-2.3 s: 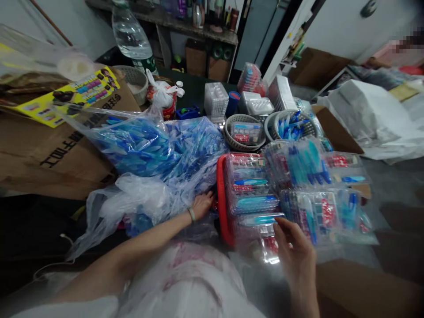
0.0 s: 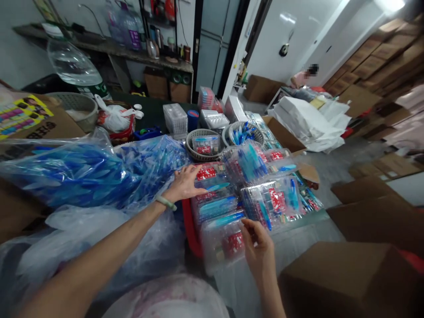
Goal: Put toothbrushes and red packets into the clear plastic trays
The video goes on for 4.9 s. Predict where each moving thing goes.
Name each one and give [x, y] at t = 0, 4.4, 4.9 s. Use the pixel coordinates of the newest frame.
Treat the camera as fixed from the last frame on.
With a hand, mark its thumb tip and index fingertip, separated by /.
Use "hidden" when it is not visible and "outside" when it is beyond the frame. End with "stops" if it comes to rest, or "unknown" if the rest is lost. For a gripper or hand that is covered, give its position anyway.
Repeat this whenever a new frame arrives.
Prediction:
stack of clear plastic trays with blue items and red packets: [206, 144] [207, 143] [207, 130]
left hand: [208, 189]/[203, 166] [208, 143]/[204, 144] [207, 131]/[207, 133]

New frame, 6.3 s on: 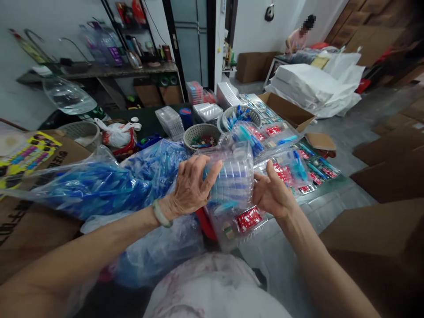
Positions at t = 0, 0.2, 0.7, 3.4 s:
stack of clear plastic trays with blue items and red packets: [227, 177] [228, 182] [231, 176] [230, 166]
left hand: [219, 187]/[222, 164] [212, 186]/[224, 182] [217, 177]/[226, 182] [202, 142]/[203, 143]
right hand: [271, 159]/[247, 176] [272, 164]/[247, 182] [266, 171]/[253, 181] [245, 186]/[245, 174]

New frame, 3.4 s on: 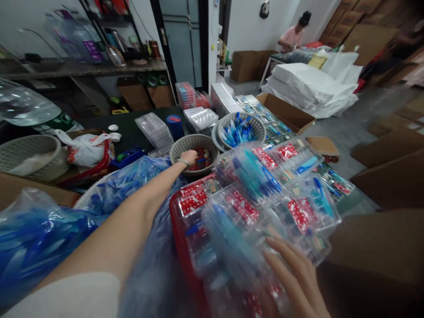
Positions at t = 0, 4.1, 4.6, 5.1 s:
small pale green eraser: hidden [211, 152] [236, 201] [240, 181]
left hand: [195, 159]/[196, 160] [204, 149]/[210, 145] [260, 221]/[261, 219] [281, 199]/[273, 194]

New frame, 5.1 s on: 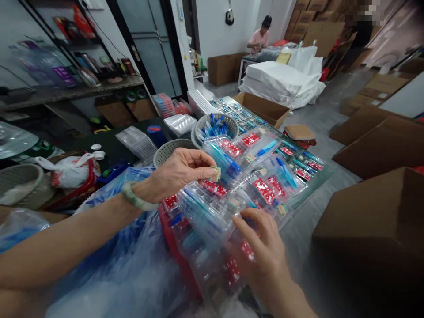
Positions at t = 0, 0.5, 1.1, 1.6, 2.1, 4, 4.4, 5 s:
small pale green eraser: [217, 174] [239, 199] [238, 200] [237, 200] [238, 200] [237, 203] [237, 203] hidden
small pale green eraser: hidden hidden hidden hidden hidden hidden [193, 146] [236, 199]
left hand: [220, 173]/[218, 171] [242, 196]/[246, 199] [243, 195]/[238, 201] [239, 193]/[240, 192] [241, 187]/[246, 185] [179, 159]/[179, 158] [190, 144]/[192, 145] [241, 192]/[244, 201]
right hand: [236, 236]/[234, 218] [243, 238]/[231, 227] stops

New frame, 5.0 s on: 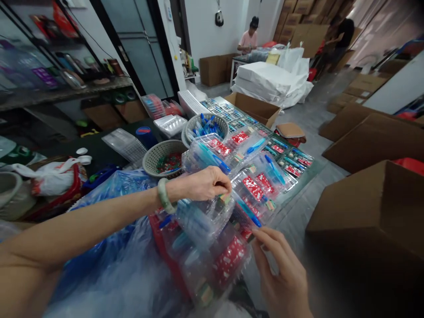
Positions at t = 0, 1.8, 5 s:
left hand: [227, 191]/[230, 200] [161, 166]/[161, 166] outside
right hand: [259, 246]/[252, 234] [242, 233]/[240, 224] unknown

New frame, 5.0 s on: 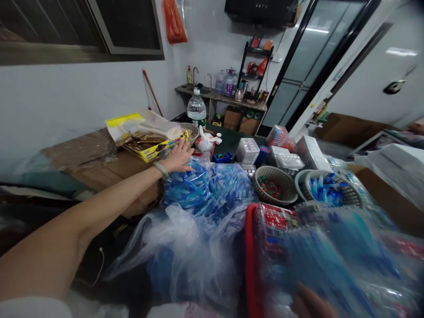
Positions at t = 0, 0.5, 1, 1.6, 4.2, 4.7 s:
clear plastic bag of blue toothbrushes: [185, 185] [187, 185] [193, 191] [195, 198] hidden hidden
left hand: [193, 168]/[192, 154] [193, 164]/[186, 164] [195, 173]/[189, 176] [194, 188]/[183, 189] unknown

